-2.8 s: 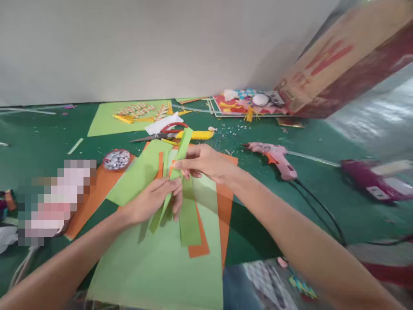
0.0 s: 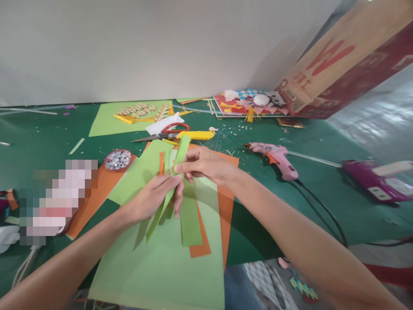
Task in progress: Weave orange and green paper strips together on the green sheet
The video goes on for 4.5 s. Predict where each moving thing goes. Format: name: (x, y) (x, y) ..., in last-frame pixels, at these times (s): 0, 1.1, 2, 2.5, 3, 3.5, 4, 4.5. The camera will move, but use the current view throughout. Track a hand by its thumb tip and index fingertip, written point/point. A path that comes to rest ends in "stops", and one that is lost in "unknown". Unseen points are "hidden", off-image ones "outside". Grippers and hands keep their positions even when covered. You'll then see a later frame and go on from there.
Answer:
folded green paper strip: (170, 188) (171, 192) (177, 181) (179, 175) (178, 172) (182, 164) (185, 156) (187, 152)
left hand: (182, 176)/(178, 196) (185, 181)/(177, 202) (187, 182)/(180, 206) (185, 181)/(179, 204) (184, 180)/(178, 202) (186, 183)/(180, 205) stops
right hand: (171, 170)/(185, 171) (184, 146)/(200, 153) (177, 164)/(193, 168) (175, 169)/(189, 172) (172, 175)/(186, 178) (175, 170)/(186, 172) (177, 169)/(190, 173) (177, 171)/(192, 177)

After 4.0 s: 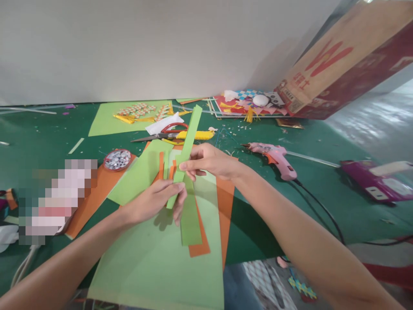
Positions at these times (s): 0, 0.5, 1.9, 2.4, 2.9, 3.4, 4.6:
folded green paper strip: (185, 156) (187, 152) (189, 144) (194, 136) (192, 137) (186, 136) (189, 150)
left hand: (186, 184)/(181, 206) (185, 183)/(179, 205) (189, 184)/(185, 208) (189, 183)/(183, 210) (184, 176)/(178, 198) (180, 173)/(177, 192) (181, 177)/(177, 192)
right hand: (177, 168)/(190, 173) (177, 170)/(191, 176) (179, 172)/(192, 177) (183, 166)/(197, 170) (181, 169)/(192, 173) (184, 180)/(186, 180) (188, 172)/(189, 175)

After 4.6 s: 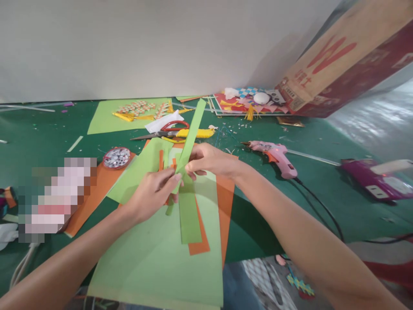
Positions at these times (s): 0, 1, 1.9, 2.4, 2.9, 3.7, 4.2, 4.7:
folded green paper strip: (188, 148) (182, 172) (172, 190) (171, 190) (169, 192) (167, 193) (167, 195) (167, 199)
left hand: (181, 175)/(177, 190) (185, 180)/(174, 203) (181, 176)/(180, 194) (179, 177)/(176, 196) (179, 176)/(176, 193) (181, 176)/(176, 195) (182, 179)/(175, 198) (185, 183)/(173, 205)
right hand: (188, 170)/(188, 174) (195, 164)/(203, 168) (174, 172)/(180, 174) (173, 175)/(180, 175) (172, 175)/(179, 176) (182, 176)/(187, 175) (187, 173)/(191, 176) (199, 158)/(210, 153)

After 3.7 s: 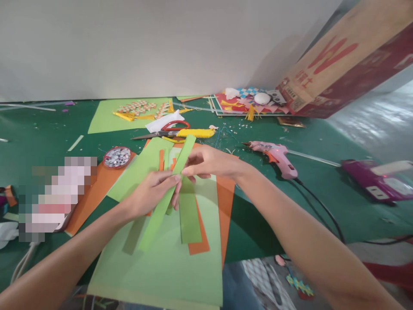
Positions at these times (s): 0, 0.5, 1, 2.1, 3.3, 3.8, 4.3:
folded green paper strip: (168, 193) (168, 195) (168, 199) (179, 169) (181, 181) (173, 172) (148, 153)
left hand: (181, 176)/(176, 195) (183, 179)/(175, 198) (186, 183)/(174, 205) (183, 176)/(181, 195) (174, 158)/(170, 163) (165, 151)/(161, 156) (133, 136)/(123, 150)
right hand: (182, 176)/(187, 174) (188, 173)/(191, 176) (199, 158)/(211, 153) (185, 148)/(200, 160) (175, 168)/(180, 170) (180, 173)/(184, 172) (185, 172)/(193, 171)

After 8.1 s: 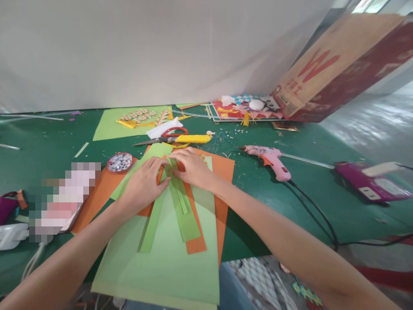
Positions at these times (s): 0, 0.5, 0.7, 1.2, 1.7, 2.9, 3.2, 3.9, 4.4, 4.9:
wide green paper strip: (181, 199) (180, 198) (184, 196) (185, 197) (175, 197) (166, 190) stops
orange paper strip: (193, 207) (193, 207) (193, 207) (193, 207) (193, 207) (193, 207) (188, 207) (177, 192) (170, 190) (174, 187)
left hand: (167, 176)/(168, 168) (164, 174)/(174, 173) (169, 175)/(174, 175) (175, 179)/(173, 178) (178, 179)/(173, 177) (160, 167)/(153, 164) (170, 172)/(171, 165) (171, 166)/(173, 169) (172, 167)/(157, 179) (174, 167)/(161, 176)
right hand: (169, 171)/(164, 159) (174, 168)/(164, 158) (177, 166)/(165, 156) (176, 165)/(164, 157) (177, 160)/(167, 149) (175, 162)/(171, 153) (175, 176)/(176, 166) (183, 146)/(187, 145) (181, 146)/(185, 142) (188, 133)/(189, 144)

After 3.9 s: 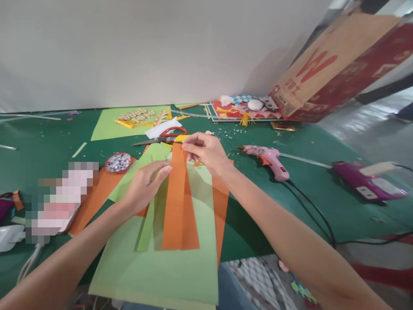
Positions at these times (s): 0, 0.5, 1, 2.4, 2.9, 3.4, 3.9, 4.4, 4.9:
orange paper strip: (176, 193) (169, 190) (173, 187) (185, 206) (194, 207) (200, 210) (205, 212) (205, 211) (211, 209)
left hand: (170, 167)/(172, 169) (171, 167)/(156, 179) (173, 167)/(160, 176) (173, 175)/(169, 178) (171, 176)/(167, 179) (176, 174)/(176, 181) (179, 180)/(177, 185) (180, 179)/(175, 186) (179, 176)/(176, 182)
right hand: (182, 146)/(186, 145) (180, 146)/(185, 142) (187, 133)/(188, 144) (173, 166)/(175, 168) (175, 173)/(176, 175) (180, 177)/(181, 178) (182, 179)/(183, 181) (183, 179)/(184, 180) (179, 174)/(180, 176)

